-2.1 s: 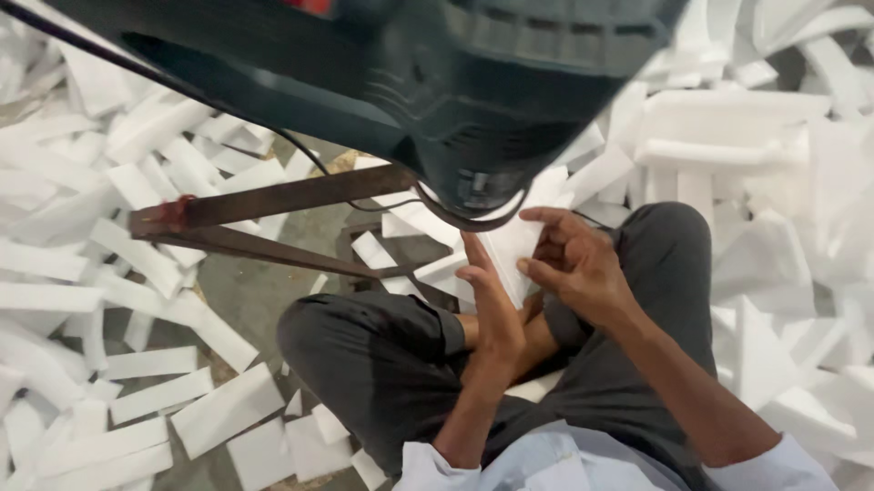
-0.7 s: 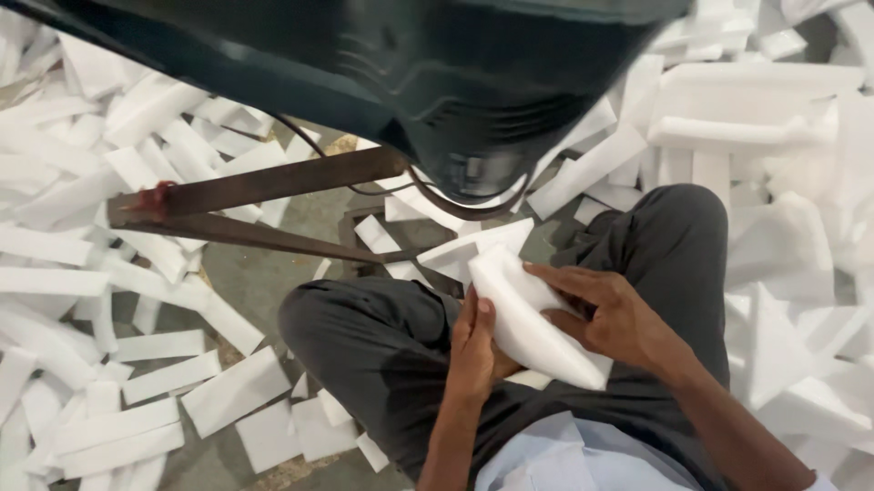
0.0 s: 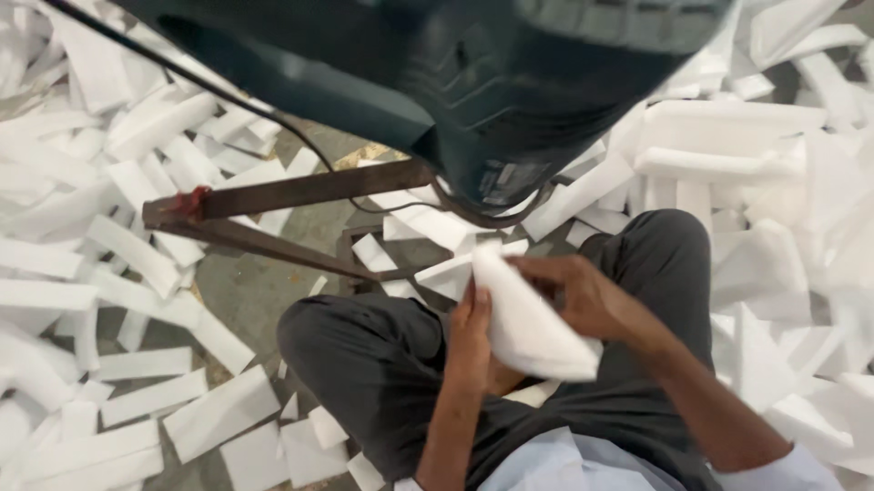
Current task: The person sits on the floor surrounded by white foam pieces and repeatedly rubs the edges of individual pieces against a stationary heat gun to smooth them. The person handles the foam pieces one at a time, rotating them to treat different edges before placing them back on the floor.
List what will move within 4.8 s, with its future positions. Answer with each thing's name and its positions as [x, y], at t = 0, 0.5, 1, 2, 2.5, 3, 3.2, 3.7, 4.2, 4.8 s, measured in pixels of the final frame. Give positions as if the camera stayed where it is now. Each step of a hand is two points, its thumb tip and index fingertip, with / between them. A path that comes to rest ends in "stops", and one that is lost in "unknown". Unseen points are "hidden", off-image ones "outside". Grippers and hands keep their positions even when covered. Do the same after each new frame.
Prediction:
white triangular foam corner piece: [527, 322] [508, 296] [478, 249] [502, 284] [512, 292] [542, 299] [543, 295] [542, 290] [574, 360] [546, 358]
left hand: [484, 288]/[487, 271] [470, 307]/[465, 273] [441, 266]/[440, 235] [483, 300]/[504, 269] [484, 296]/[492, 278] [512, 306]/[494, 293] [516, 308]/[499, 303] [513, 311]/[495, 281] [527, 370]/[510, 319] [505, 362]/[485, 323]
right hand: [519, 313]/[501, 258] [564, 295]/[550, 268] [553, 274]/[534, 222] [555, 319]/[540, 270] [565, 302]/[562, 269] [562, 316]/[559, 305] [564, 306]/[562, 298] [564, 301]/[557, 280] [572, 308]/[545, 308] [542, 331]/[533, 304]

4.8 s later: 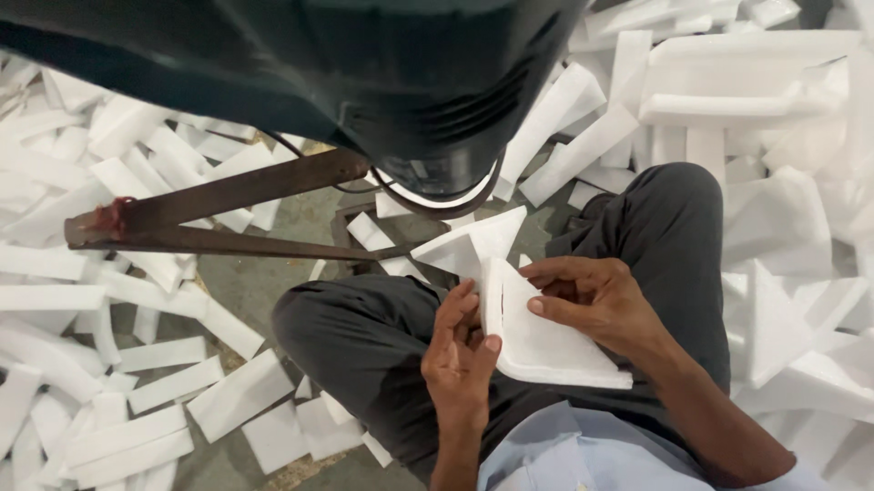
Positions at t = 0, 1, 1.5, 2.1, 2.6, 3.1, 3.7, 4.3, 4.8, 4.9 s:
white triangular foam corner piece: [539, 331] [534, 271] [530, 252] [535, 296] [517, 255] [524, 273] [544, 280] [547, 283] [526, 265] [521, 265]
left hand: [496, 337]/[473, 298] [466, 274]/[452, 243] [463, 250]/[448, 217] [490, 302]/[489, 288] [429, 230]/[438, 231] [488, 275]/[482, 267] [508, 285]/[500, 281] [474, 299]/[506, 273] [488, 309]/[484, 268] [491, 308]/[479, 261]
right hand: [534, 303]/[525, 274] [525, 240]/[509, 207] [509, 218]/[497, 204] [521, 273]/[505, 248] [496, 227]/[482, 204] [519, 315]/[502, 284] [536, 332]/[522, 295] [572, 347]/[560, 323] [585, 295]/[591, 271] [570, 300]/[567, 277]

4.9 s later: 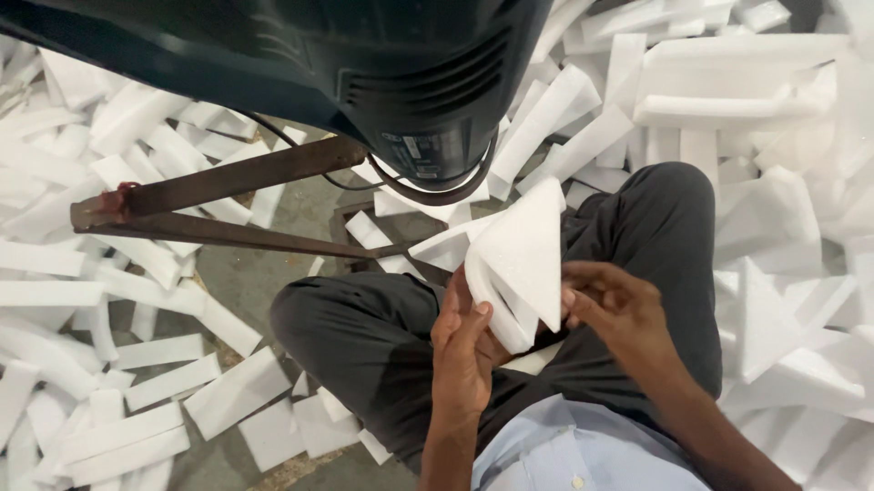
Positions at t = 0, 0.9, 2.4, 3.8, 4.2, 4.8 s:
white triangular foam corner piece: [519, 262] [499, 210] [519, 247] [561, 257] [590, 257] [586, 253]
left hand: [488, 304]/[477, 258] [439, 224]/[443, 215] [488, 271]/[499, 273] [518, 282]/[521, 277] [544, 283]/[544, 275] [561, 295]/[528, 249]
right hand: [568, 298]/[565, 275] [524, 212]/[517, 220] [522, 267]/[520, 270] [571, 276]/[560, 265] [625, 294]/[613, 296] [608, 262]/[611, 248]

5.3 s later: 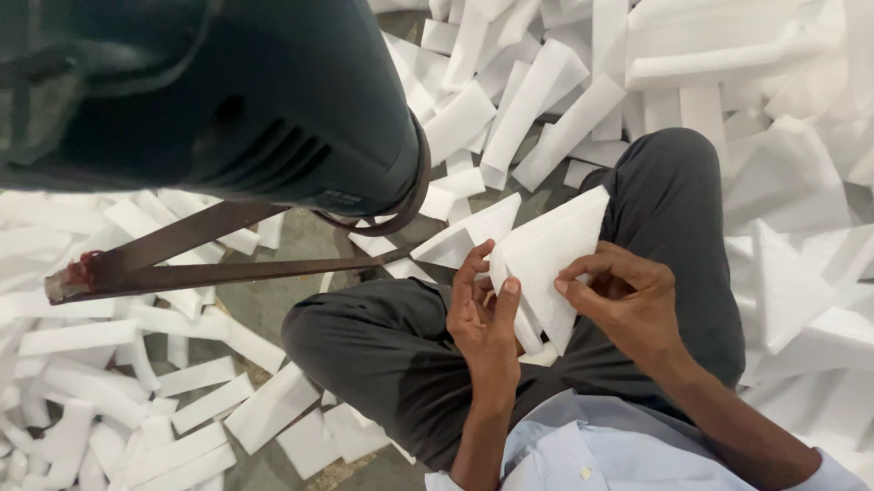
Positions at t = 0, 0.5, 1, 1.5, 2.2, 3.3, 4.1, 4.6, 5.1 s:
white triangular foam corner piece: [546, 265] [529, 264] [519, 267] [508, 265] [456, 241] [487, 232] [507, 263] [539, 294] [538, 294]
left hand: [514, 278]/[489, 249] [510, 280]/[480, 247] [510, 302]/[463, 261] [502, 306]/[456, 257] [362, 316]/[407, 225] [456, 258]/[443, 222] [472, 293]/[448, 254] [503, 287]/[490, 299] [492, 299]/[484, 298]
right hand: [563, 282]/[564, 278] [546, 275]/[542, 266] [536, 294]/[527, 268] [526, 293]/[516, 262] [477, 256]/[467, 219] [491, 253]/[486, 222] [516, 302]/[512, 270] [541, 329]/[536, 302] [557, 330]/[548, 307]

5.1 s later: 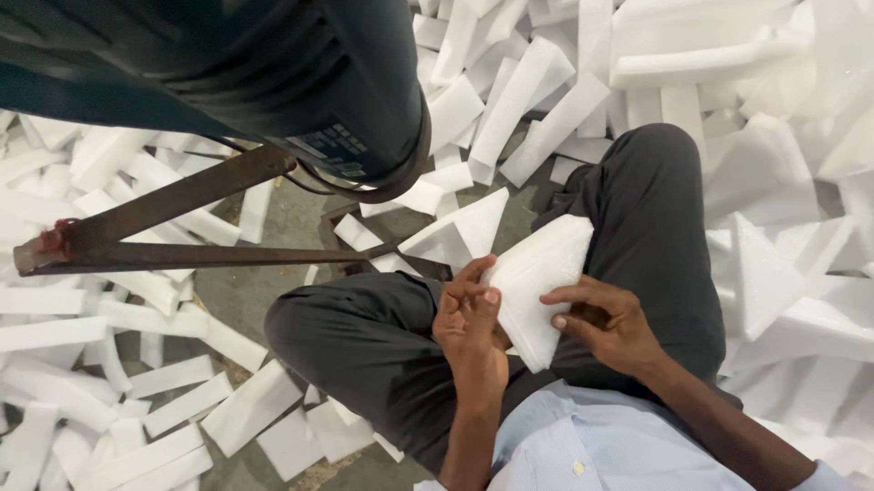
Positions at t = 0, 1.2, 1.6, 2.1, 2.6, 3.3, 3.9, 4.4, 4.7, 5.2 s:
white triangular foam corner piece: [538, 286] [488, 280] [450, 240] [500, 276] [521, 283] [458, 247] [498, 289] [476, 253] [534, 321] [562, 355]
left hand: [493, 289]/[485, 288] [429, 290]/[422, 252] [409, 221]/[402, 199] [474, 257]/[477, 241] [448, 284]/[474, 266] [371, 242]/[408, 239] [416, 258]/[446, 258] [425, 240]/[413, 214] [497, 352]/[474, 283] [483, 350]/[486, 329]
right hand: [556, 324]/[547, 301] [520, 286]/[511, 230] [472, 218]/[466, 155] [534, 284]/[517, 231] [541, 279]/[528, 252] [482, 238]/[469, 212] [512, 280]/[487, 245] [496, 241]/[467, 199] [539, 304]/[513, 281] [559, 328]/[540, 313]

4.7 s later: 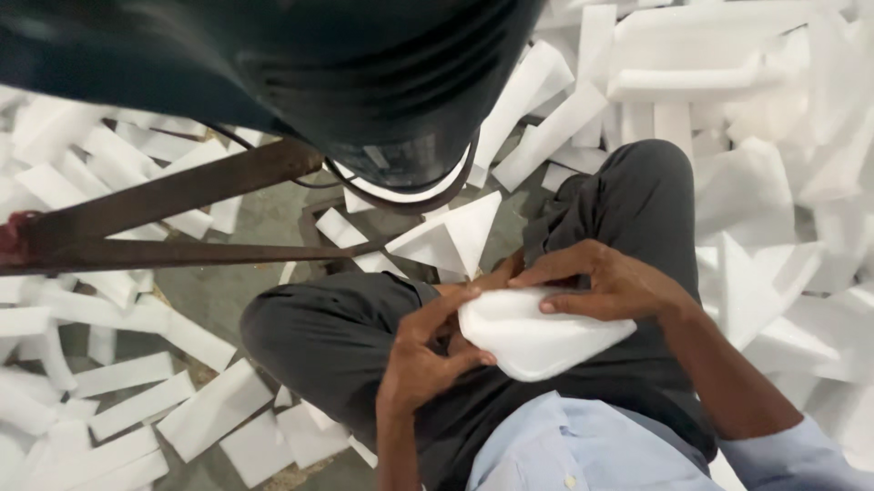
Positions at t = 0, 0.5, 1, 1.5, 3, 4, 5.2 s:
white triangular foam corner piece: [538, 330] [559, 364] [589, 363] [597, 342] [565, 302] [576, 328] [628, 334]
left hand: [500, 361]/[478, 288] [476, 355]/[482, 335] [491, 359]/[506, 344] [507, 319]/[523, 300] [570, 304]/[584, 278] [396, 290]/[416, 275] [408, 280]/[426, 277]
right hand: [544, 313]/[516, 288] [557, 337]/[537, 320] [640, 378]/[615, 337] [655, 352]/[613, 297] [609, 316]/[583, 262] [594, 317]/[574, 265] [615, 292]/[591, 265]

